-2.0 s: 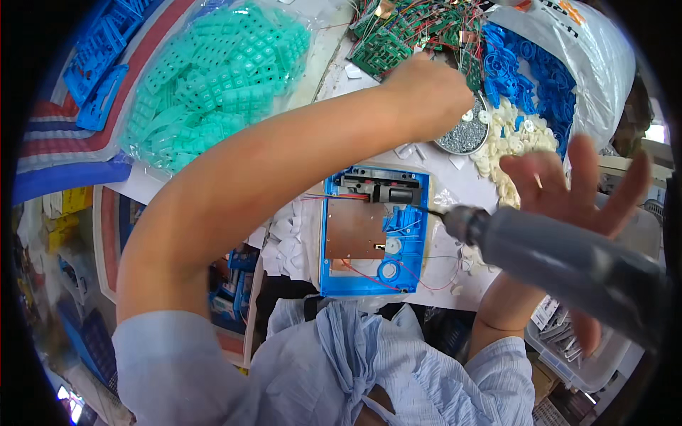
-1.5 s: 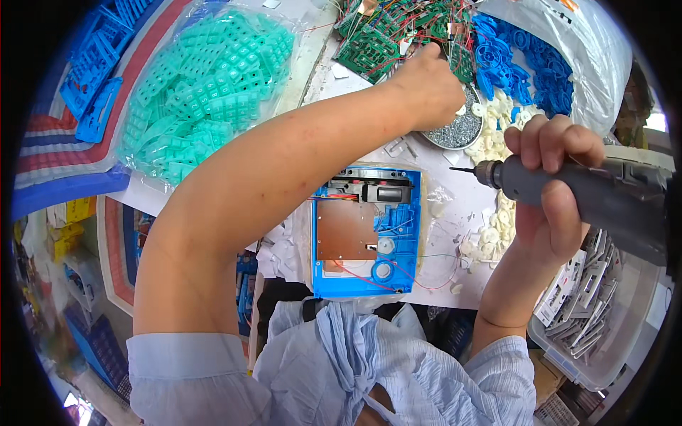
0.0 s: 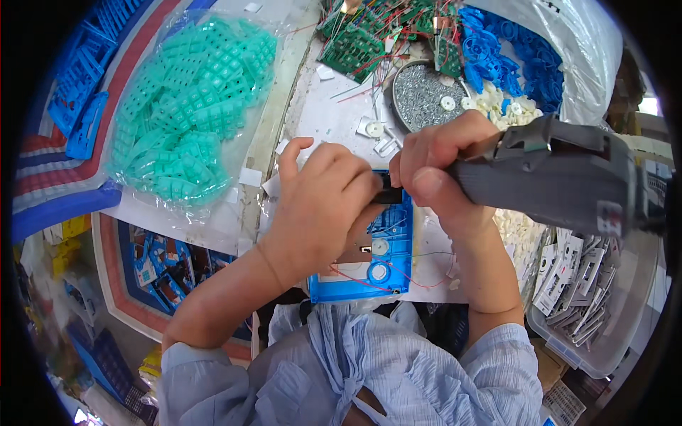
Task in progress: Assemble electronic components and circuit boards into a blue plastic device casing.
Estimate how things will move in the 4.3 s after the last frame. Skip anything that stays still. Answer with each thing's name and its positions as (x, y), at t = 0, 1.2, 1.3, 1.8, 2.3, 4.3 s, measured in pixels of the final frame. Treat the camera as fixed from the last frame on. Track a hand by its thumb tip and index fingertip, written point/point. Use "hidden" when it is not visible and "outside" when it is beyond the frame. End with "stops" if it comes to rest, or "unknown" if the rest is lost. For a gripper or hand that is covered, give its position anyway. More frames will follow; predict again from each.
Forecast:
gray electric screwdriver: (527, 181) (625, 217) stops
round blue plastic dial: hidden (396, 173) (371, 235) (360, 240) (331, 243) (382, 228)
left hand: (374, 208)/(372, 184) (342, 268)/(352, 253) (350, 268)/(364, 255) (345, 278)/(364, 257) (342, 277)/(358, 259) unknown
right hand: (404, 183)/(438, 156) (416, 162)/(414, 157) (393, 229)/(399, 219) (381, 241)/(384, 230) (564, 241)/(574, 228) (601, 297)/(612, 292)

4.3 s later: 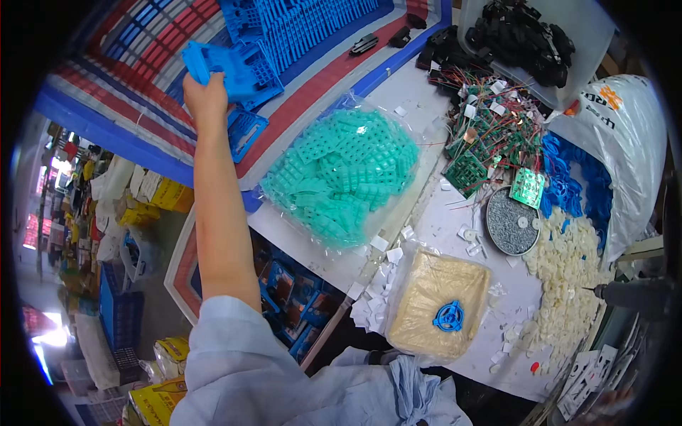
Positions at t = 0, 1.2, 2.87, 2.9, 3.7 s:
white printed faceplate: hidden (479, 259) (422, 277) (423, 276) (411, 287)
blue plastic casing with keypad holes: (222, 70) (451, 262) (442, 269) (442, 268) (424, 274)
blue plastic casing with keypad holes: (215, 63) (383, 162) stops
left hand: (220, 78)/(212, 69) (410, 313)/(413, 264) (391, 266)/(396, 232) (391, 267)/(397, 232) (380, 291)/(382, 258)

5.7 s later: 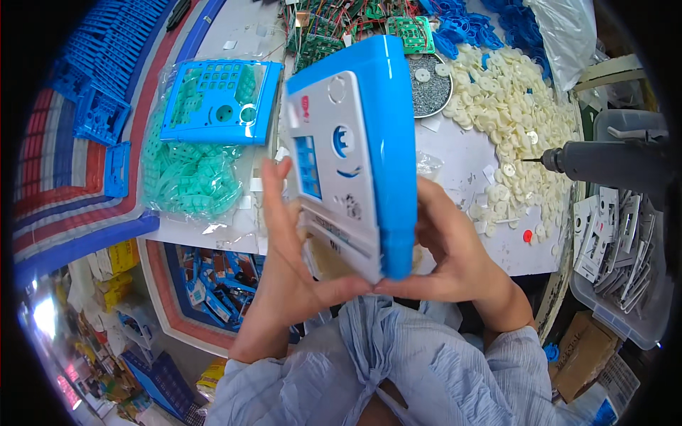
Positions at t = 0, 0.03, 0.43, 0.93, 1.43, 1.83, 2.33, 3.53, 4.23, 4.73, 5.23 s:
white printed faceplate: (332, 176) (334, 176) (339, 179) (306, 179) (358, 193) (352, 189) (352, 177) stops
blue plastic casing with keypad holes: (360, 160) (362, 160) (368, 162) (331, 156) (356, 236) (356, 224) (358, 216) stops
small white plastic gear: hidden hidden hidden hidden hidden hidden hidden hidden (467, 212) (382, 229) (382, 224)
left hand: (367, 265)/(260, 159) (375, 278)/(261, 159) (368, 290)/(312, 160) (386, 268)/(268, 156) (311, 208)/(311, 172) (318, 222)/(294, 183) (315, 210)/(293, 168) (328, 241)/(332, 198) (389, 272)/(401, 253) (356, 239)/(361, 219) (357, 247)/(372, 236)
right hand: (379, 290)/(377, 168) (378, 291)/(375, 168) (374, 288)/(386, 197) (376, 288)/(379, 207) (420, 205)/(399, 202) (405, 232)/(396, 190) (408, 222)/(403, 183) (494, 200)/(492, 180) (470, 219)/(469, 202) (392, 230)/(391, 223) (392, 224)/(398, 220)

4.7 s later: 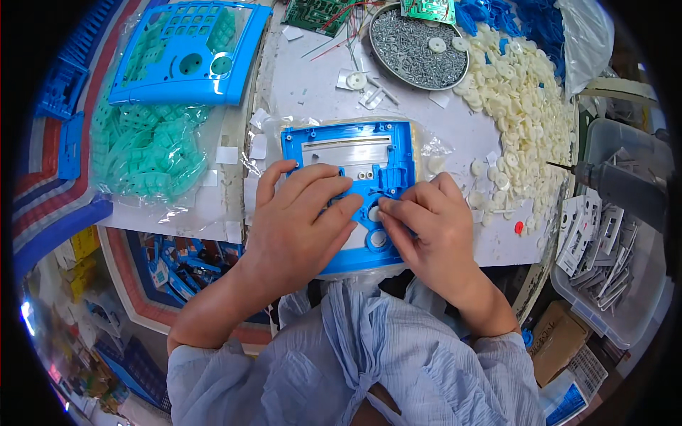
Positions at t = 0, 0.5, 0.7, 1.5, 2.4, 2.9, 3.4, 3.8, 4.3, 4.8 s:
gray electric screwdriver: (626, 192) (626, 192) (626, 192) (620, 208) (556, 281) (504, 300) (601, 235) (618, 193) (646, 217) hidden
green rubber keypad: hidden hidden hidden hidden hidden hidden hidden (124, 154) (313, 200) (323, 202)
left hand: (343, 225)/(353, 203) (345, 235)/(364, 222) (346, 235)/(362, 219) (419, 54)/(416, 56) (382, 241)/(384, 229) (371, 236)/(370, 213) (180, 150)/(169, 141) (128, 146)/(124, 139) (292, 241)/(290, 227) (294, 248)/(303, 236)
right hand: (387, 216)/(388, 208) (387, 209)/(395, 205) (386, 209)/(395, 205) (610, 200)/(621, 135) (500, 347)/(530, 265) (379, 272)/(418, 239) (589, 269)/(614, 192) (610, 178)/(624, 138) (301, 166)/(281, 142) (321, 195)/(309, 177)

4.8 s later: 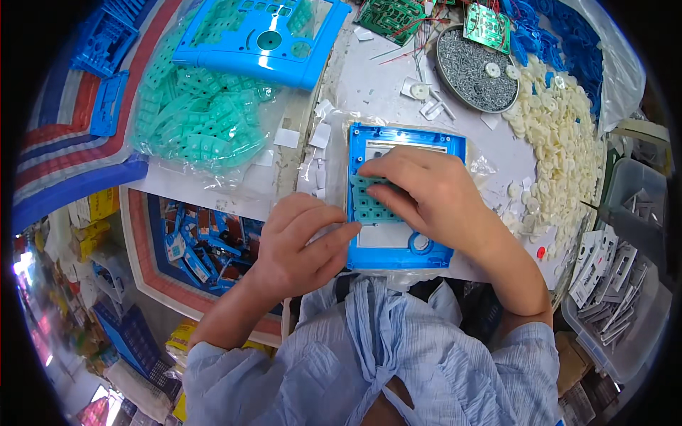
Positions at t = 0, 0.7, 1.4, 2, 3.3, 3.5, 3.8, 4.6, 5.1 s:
brown circuit board with wires: hidden hidden outside (346, 118) (249, 116) (279, 125) (296, 139) (428, 303) (398, 207)
left hand: (338, 240)/(352, 229) (345, 211)/(350, 194) outside (338, 130)/(338, 92) (240, 128)/(253, 107) (258, 143)/(267, 112) (274, 150)/(282, 102) (406, 312)/(410, 290) (361, 311)/(346, 227)
right hand: (375, 193)/(368, 173) (374, 281)/(361, 201) (483, 101)/(464, 59) (455, 85)/(405, 107) (548, 280)/(497, 289) (421, 196)/(418, 100) (378, 225)/(342, 158) (463, 326)/(483, 268) (410, 208)/(404, 179)

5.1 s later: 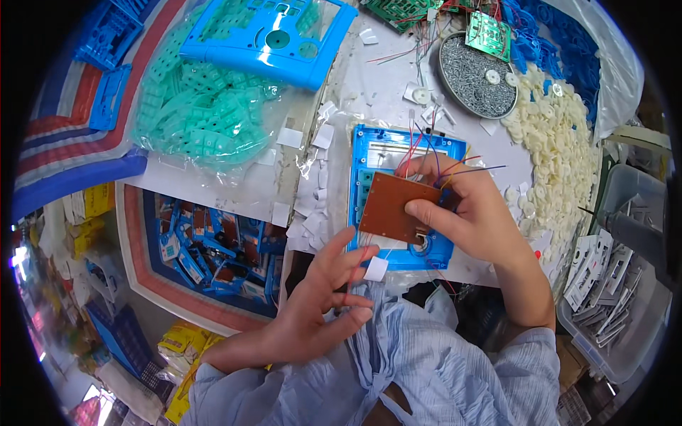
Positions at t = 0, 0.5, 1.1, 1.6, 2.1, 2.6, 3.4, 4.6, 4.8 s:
gray electric screwdriver: (638, 239) (638, 239) (638, 239) (638, 239) (638, 239) (638, 239) (630, 209) (648, 237) (655, 221)
brown circuit board with wires: (400, 208) (403, 202) (390, 199) (387, 196) (385, 195) (386, 195) (403, 202) stops
left hand: (361, 311)/(347, 227) (365, 319)/(377, 251) (360, 309)/(372, 251) (356, 281)/(362, 231) (358, 279)/(364, 228) (355, 267)/(367, 224) (485, 93)/(480, 86) (473, 101)/(460, 92) (484, 66)/(475, 58)
right hand: (412, 209)/(406, 181) (415, 202)/(408, 168) (402, 194)/(398, 160) (411, 194)/(421, 143) (397, 275)/(395, 215) (400, 276)/(400, 222) (643, 213)/(636, 133) (644, 248)/(659, 189) (634, 196)/(639, 149)

